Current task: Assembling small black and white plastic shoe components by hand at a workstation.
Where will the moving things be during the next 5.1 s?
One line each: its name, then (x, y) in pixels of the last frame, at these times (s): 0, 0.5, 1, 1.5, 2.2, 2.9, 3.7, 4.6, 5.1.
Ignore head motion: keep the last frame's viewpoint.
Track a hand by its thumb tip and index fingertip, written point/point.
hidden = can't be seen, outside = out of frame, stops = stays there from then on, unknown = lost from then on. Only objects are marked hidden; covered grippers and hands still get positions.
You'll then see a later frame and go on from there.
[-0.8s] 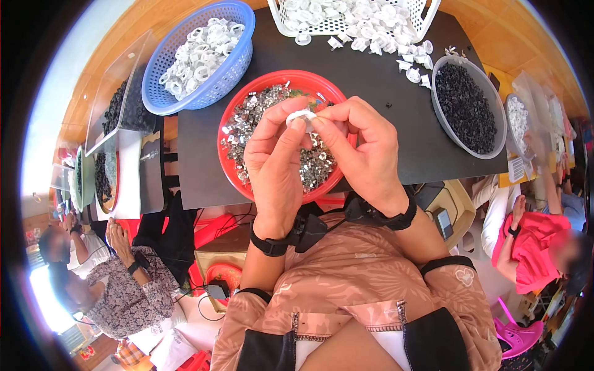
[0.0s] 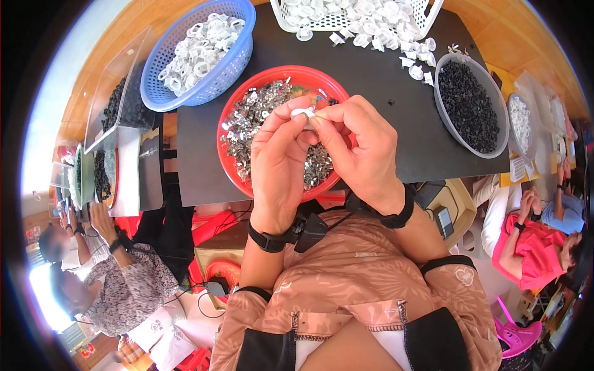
white round plastic cap: (303, 113) (307, 120) (268, 120) (259, 126) (243, 154) (249, 148) (254, 156) (264, 59) (290, 30)
small black plastic piece: (391, 102) (391, 102) (391, 102) (391, 102) (391, 102) hidden hidden (266, 31) (301, 10)
left hand: (296, 119)/(303, 100) (300, 118)/(308, 96) (259, 122)/(268, 99) (249, 131)/(255, 106) (227, 157)/(237, 135) (236, 150)/(243, 128) (236, 158)/(246, 135) (260, 38)/(271, 36) (282, 11)/(295, 13)
right hand: (320, 122)/(324, 118) (324, 122)/(331, 117) (327, 144)/(337, 145) outside/(475, 352) outside (365, 113)/(364, 102) (395, 101)/(397, 97) (287, 31)/(283, 26) (318, 3)/outside

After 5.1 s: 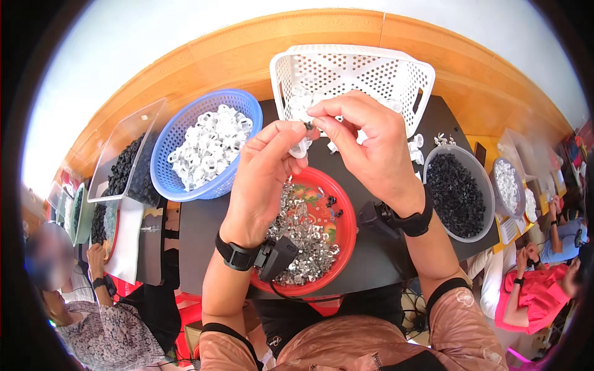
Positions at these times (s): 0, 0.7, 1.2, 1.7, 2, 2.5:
white round plastic cap: (299, 147) (284, 171) (287, 176) (286, 181) (286, 183) (290, 157)
small black plastic piece: (308, 125) (286, 154) (289, 159) (289, 161) (291, 164) (294, 157)
left hand: (292, 126)/(303, 129) (273, 156)/(285, 154) (276, 157)/(291, 162) (279, 160)/(295, 167) (281, 159)/(295, 174) (272, 150)/(292, 140)
right hand: (325, 123)/(320, 115) (296, 157)/(295, 151) (300, 158)/(298, 155) (300, 162)/(307, 160) (301, 166)/(311, 163) (303, 165)/(310, 157)

